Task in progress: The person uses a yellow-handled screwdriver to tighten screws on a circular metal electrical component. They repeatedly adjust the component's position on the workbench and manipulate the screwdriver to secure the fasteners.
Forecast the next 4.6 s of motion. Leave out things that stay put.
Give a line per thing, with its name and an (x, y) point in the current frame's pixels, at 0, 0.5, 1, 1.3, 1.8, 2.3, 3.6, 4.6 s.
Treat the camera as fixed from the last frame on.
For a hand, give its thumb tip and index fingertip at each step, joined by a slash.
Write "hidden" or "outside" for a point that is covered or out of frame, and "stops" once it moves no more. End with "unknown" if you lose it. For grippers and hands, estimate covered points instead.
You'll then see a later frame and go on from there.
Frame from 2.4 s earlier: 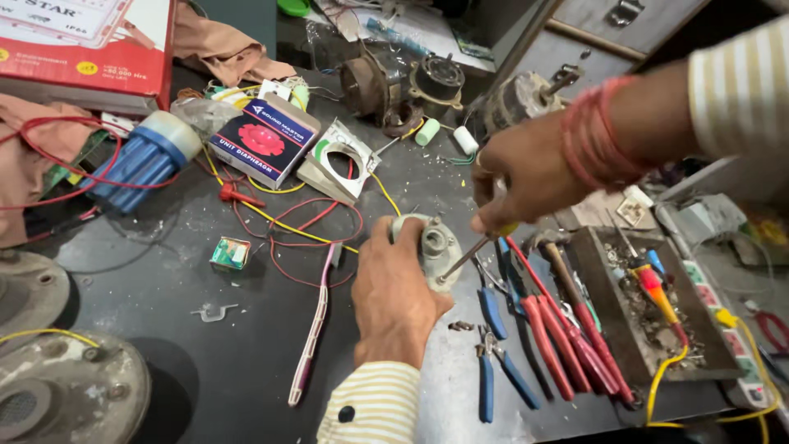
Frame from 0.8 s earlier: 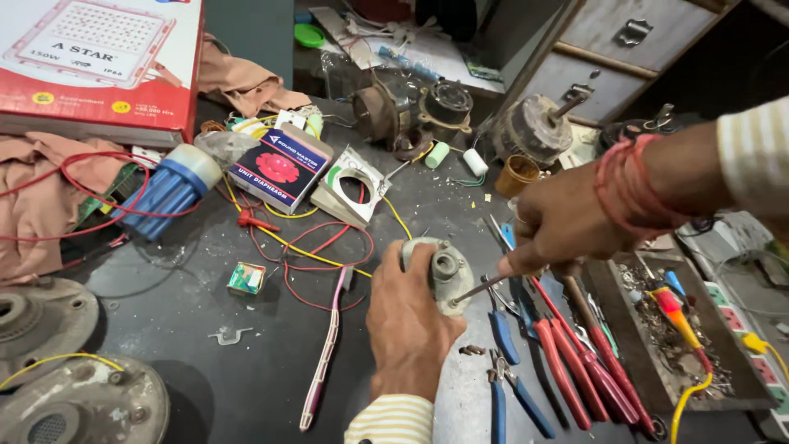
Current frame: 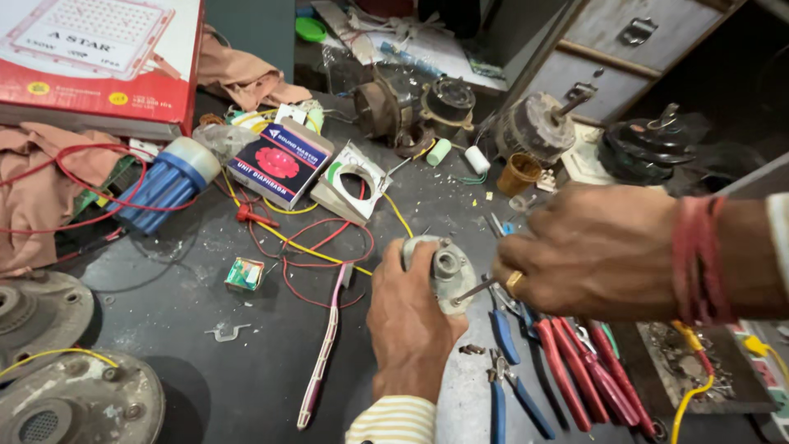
yellow-handled screwdriver: (505, 275) (512, 274) (523, 281) (496, 270) (511, 269) (497, 269) (514, 277) (509, 288)
right hand: (545, 281)/(533, 252) (554, 295)/(540, 266) (517, 284)/(549, 278) (538, 273)/(527, 255) (530, 287)/(524, 263) (494, 283)/(504, 265) (509, 289)/(541, 277) (535, 297)/(545, 283)

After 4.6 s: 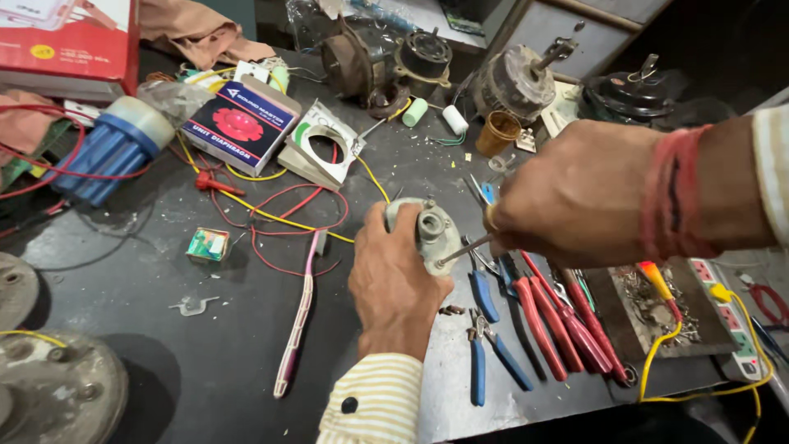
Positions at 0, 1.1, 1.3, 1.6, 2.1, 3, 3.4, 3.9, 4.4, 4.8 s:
yellow-handled screwdriver: (496, 234) (599, 161) (552, 223) (563, 218) (650, 171) stops
left hand: (442, 280)/(419, 205) (448, 279)/(413, 179) (456, 274)/(385, 176) (452, 270)/(387, 181) (431, 272)/(387, 183) (435, 296)/(385, 210) (440, 276)/(408, 242) (412, 243)/(407, 220) (421, 242)/(396, 235) (425, 248)/(408, 213)
right hand: (522, 243)/(533, 228) (568, 188)/(561, 181) (519, 243)/(528, 230) (501, 241)/(515, 211) (435, 271)/(476, 197) (483, 234)/(467, 222) (475, 239)/(465, 199) (464, 230)/(456, 216) (470, 228)/(461, 220) (468, 234)/(460, 217)

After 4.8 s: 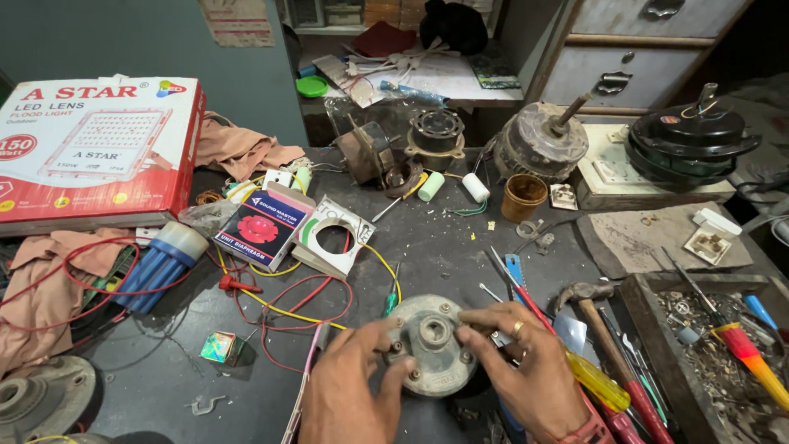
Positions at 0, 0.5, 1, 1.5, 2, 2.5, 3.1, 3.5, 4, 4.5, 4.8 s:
left hand: (411, 360)/(395, 319) (400, 356)/(404, 332) (404, 356)/(400, 322) (406, 353)/(396, 311) (416, 348)/(401, 320) (412, 357)/(397, 318) (406, 356)/(400, 322) (400, 350)/(397, 319) (406, 347)/(397, 324) (403, 348)/(388, 335) (404, 346)/(384, 334)
right hand: (468, 338)/(461, 316) (473, 333)/(469, 284) (469, 333)/(476, 278) (464, 342)/(469, 285) (472, 336)/(471, 303) (468, 340)/(473, 308) (471, 337)/(473, 307) (473, 337)/(470, 310) (471, 332)/(472, 314) (477, 341)/(467, 310) (471, 334)/(470, 325)

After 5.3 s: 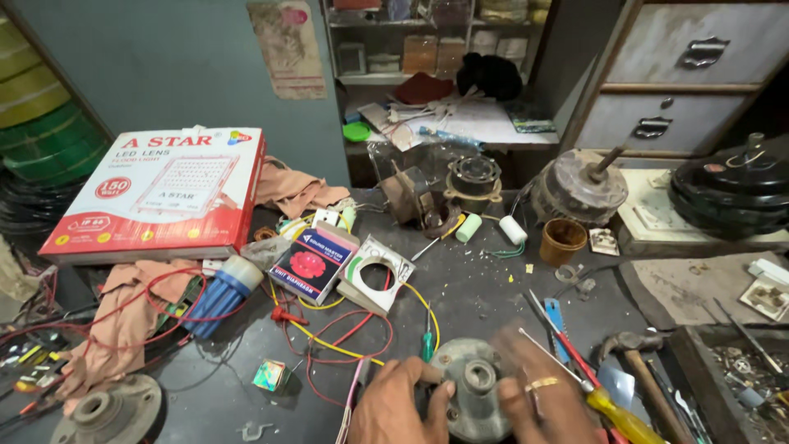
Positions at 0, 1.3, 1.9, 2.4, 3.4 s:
round grey metal driver unit: (475, 387) (462, 373) (455, 368) (459, 372) (457, 385)
blue and pink diaphragm box: (311, 264) (311, 264) (311, 264) (303, 221) (283, 268)
white cardboard insert with round hole: (375, 276) (375, 276) (375, 276) (353, 232) (289, 222)
left hand: (447, 391)/(433, 374) (432, 382)/(427, 345) (382, 312)/(340, 282) (333, 227)/(322, 230) (283, 236)/(266, 237)
right hand: (505, 383)/(508, 338) (481, 396)/(473, 345) (470, 373)/(469, 339) (468, 374)/(470, 344) (485, 401)/(471, 348)

